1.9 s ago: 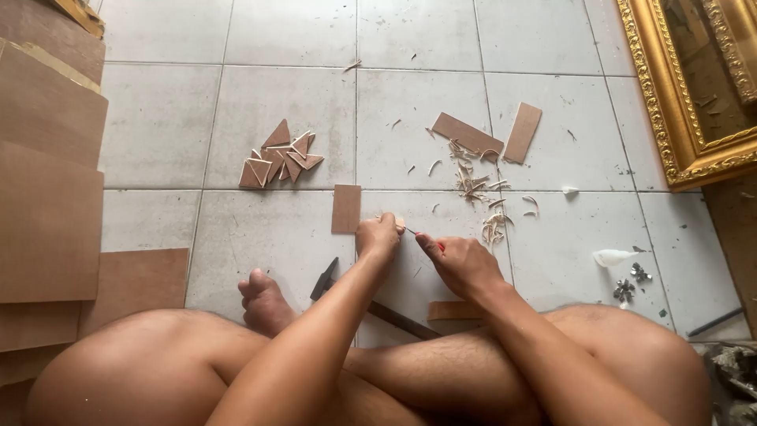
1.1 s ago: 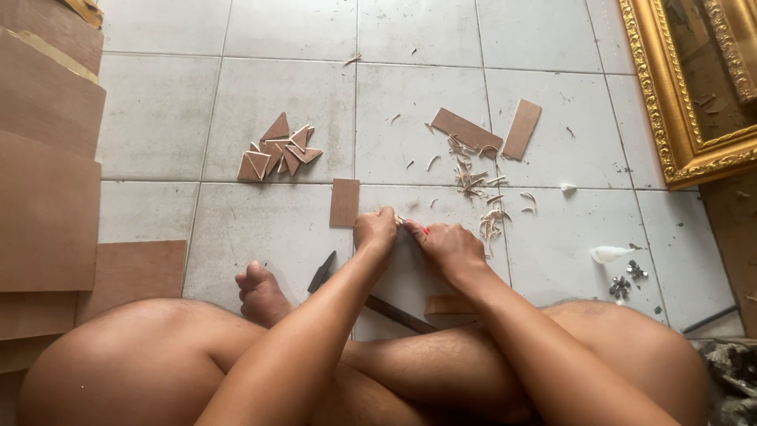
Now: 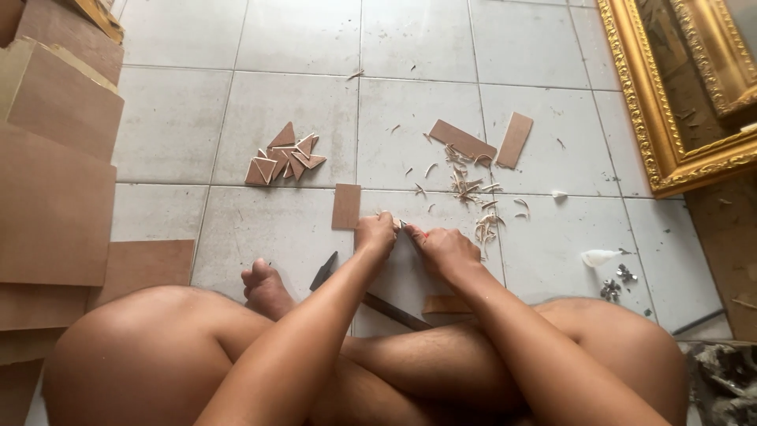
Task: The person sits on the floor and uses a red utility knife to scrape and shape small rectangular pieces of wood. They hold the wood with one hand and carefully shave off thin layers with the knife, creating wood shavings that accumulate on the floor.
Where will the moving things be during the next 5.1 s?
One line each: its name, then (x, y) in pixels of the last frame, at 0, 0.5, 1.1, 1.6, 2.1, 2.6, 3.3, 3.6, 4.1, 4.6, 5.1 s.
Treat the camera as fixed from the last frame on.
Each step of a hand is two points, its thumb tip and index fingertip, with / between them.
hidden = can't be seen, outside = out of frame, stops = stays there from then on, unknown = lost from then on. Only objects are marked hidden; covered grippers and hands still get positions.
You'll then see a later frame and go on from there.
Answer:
red utility knife: (418, 233) (448, 209) (459, 190) (453, 193) (412, 203) (407, 207) (409, 215) (416, 231) (452, 200) (442, 204) (433, 193)
small plywood triangle: (396, 222) (420, 228) hidden hidden hidden hidden hidden hidden hidden hidden hidden
brown plywood piece: (345, 206) (345, 206) (347, 196) (388, 212) (391, 211) (396, 209) (400, 208) (401, 208) (396, 224) (401, 203) (405, 207)
left hand: (388, 216)/(399, 230) (392, 218)/(410, 255) (367, 216)/(359, 210) (383, 229)/(379, 200) (392, 225)/(386, 216) (396, 222)/(388, 210) (396, 219)/(384, 214) (396, 219)/(384, 215) (390, 230)/(387, 219) (401, 192)/(405, 192) (391, 199)/(396, 196)
right hand: (411, 220)/(429, 251) (416, 221)/(426, 227) (430, 189)/(429, 192) (434, 198)/(434, 203) (413, 213)/(420, 213) (410, 222)/(417, 220) (415, 226)/(420, 227) (423, 245)/(428, 246) (427, 230)/(436, 217) (417, 218)/(419, 210) (412, 211)/(419, 214)

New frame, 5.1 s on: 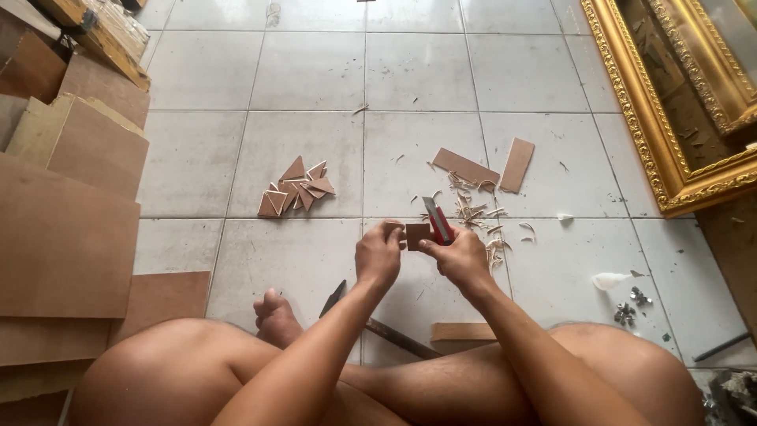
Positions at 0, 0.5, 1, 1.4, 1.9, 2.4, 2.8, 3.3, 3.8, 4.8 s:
red utility knife: (439, 222) (449, 232) (427, 264) (480, 226) (436, 237) (422, 245) stops
brown plywood piece: (413, 235) (425, 240) (363, 220) (408, 249) stops
left hand: (398, 230)/(403, 226) (360, 230)/(321, 209) (361, 222)/(357, 217) (400, 251)/(400, 236) (388, 256)/(395, 249) (398, 259)/(402, 258) (402, 259)/(402, 258) (399, 259)/(400, 257) (401, 258)/(400, 257) (399, 256)/(401, 250)
right hand: (418, 241)/(426, 243) (431, 243)/(436, 243) (411, 267)/(397, 267) (459, 227)/(461, 219) (423, 253)/(427, 244) (421, 258)/(430, 252) (422, 259)/(429, 253) (424, 257)/(430, 252) (422, 258)/(430, 253) (426, 262)/(431, 259)

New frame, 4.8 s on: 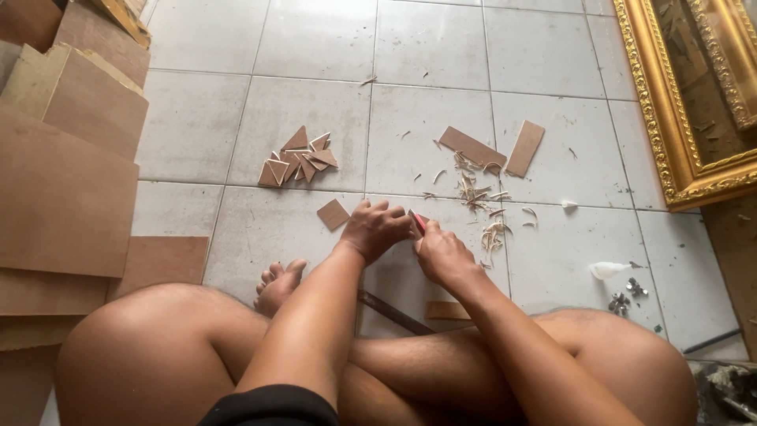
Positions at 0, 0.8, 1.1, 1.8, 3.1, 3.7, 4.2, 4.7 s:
red utility knife: (419, 224) (431, 255) (452, 239) (438, 216) (423, 219) (424, 223) (433, 248) (467, 223)
left hand: (399, 233)/(401, 227) (400, 231)/(402, 226) (409, 235)/(407, 222) (400, 227)/(401, 223) (415, 227)/(403, 224) (418, 225)/(401, 219) (414, 226)/(403, 220) (413, 211)/(414, 204)
right hand: (426, 240)/(431, 238) (441, 275)/(445, 272) (449, 253)/(447, 261) (437, 227)/(443, 227) (427, 235)/(434, 234) (429, 239)/(434, 237) (442, 269)/(447, 267) (447, 236)/(453, 237)

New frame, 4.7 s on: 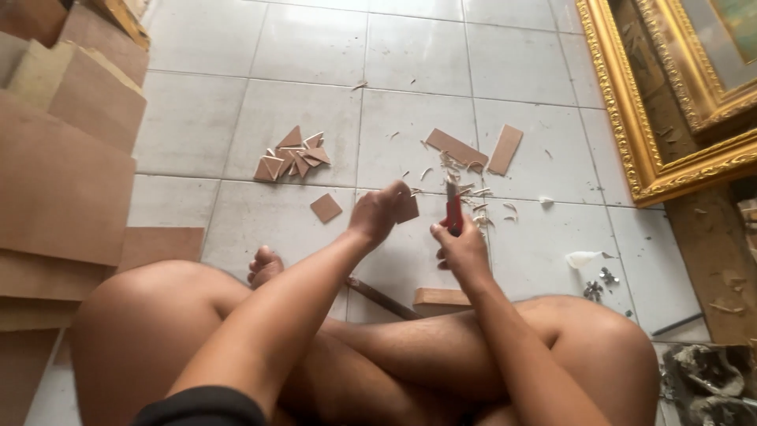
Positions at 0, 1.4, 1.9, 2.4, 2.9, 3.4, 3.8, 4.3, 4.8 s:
red utility knife: (453, 213) (443, 209) (435, 202) (439, 201) (419, 210) (414, 235) (415, 240) (413, 247) (412, 246)
brown plywood piece: (406, 208) (396, 211) (398, 212) (405, 212) (391, 222) (384, 236) stops
left hand: (403, 205)/(404, 198) (396, 220)/(396, 214) (401, 210)/(399, 208) (406, 215)/(405, 210) (394, 217)/(402, 232) (377, 230)/(388, 239) stops
right hand: (435, 225)/(440, 227) (431, 225)/(434, 221) (416, 214)/(420, 213) (421, 215)/(419, 212) (402, 232)/(405, 227) (415, 237)/(422, 260) (408, 236)/(424, 264) (406, 237)/(423, 273) (407, 237)/(420, 271)

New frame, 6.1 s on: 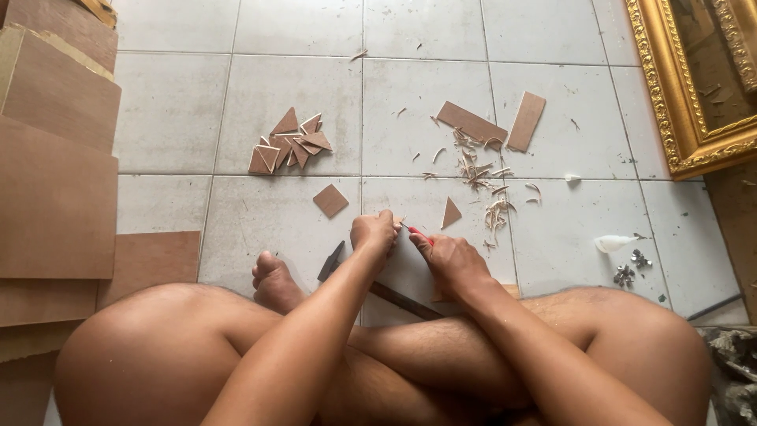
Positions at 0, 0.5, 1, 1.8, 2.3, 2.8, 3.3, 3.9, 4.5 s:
red utility knife: (421, 237) (416, 230) (440, 218) (431, 213) (445, 197) (434, 218) (433, 232) stops
brown plywood piece: (397, 220) (397, 223) (397, 218) (361, 178) (411, 203) (398, 213) stops
left hand: (387, 219)/(400, 231) (388, 219)/(400, 233) (388, 213)/(400, 230) (353, 184)/(369, 193) (407, 199)/(414, 219) (398, 215)/(395, 222) (394, 214)/(401, 223) stops
right hand: (415, 227)/(430, 260) (412, 223)/(431, 251) (434, 214)/(436, 248) (417, 199)/(400, 205) (415, 206)/(417, 206) (422, 213)/(425, 230) (422, 222)/(442, 264) (420, 223)/(439, 262) (418, 224)/(440, 258)

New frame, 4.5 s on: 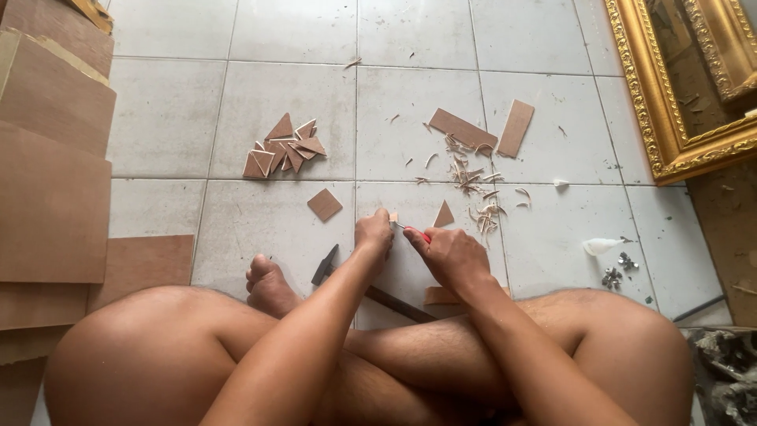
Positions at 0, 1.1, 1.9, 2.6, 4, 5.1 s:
red utility knife: (420, 235) (416, 233) (420, 234) (437, 200) (461, 195) (448, 186)
brown plywood piece: (393, 217) (394, 217) (396, 220) (401, 215) (288, 149) (288, 149)
small plywood triangle: (444, 215) (444, 215) (444, 215) hidden (443, 216) (427, 216)
left hand: (385, 220)/(394, 230) (383, 217)/(392, 227) (388, 220)/(395, 232) (395, 213)/(399, 227) (345, 194)/(338, 180) (425, 197)/(419, 199)
right hand: (410, 226)/(431, 261) (406, 219)/(425, 254) (409, 224)/(431, 262) (436, 190)/(426, 223) (445, 215)/(456, 207) (417, 202)/(429, 193)

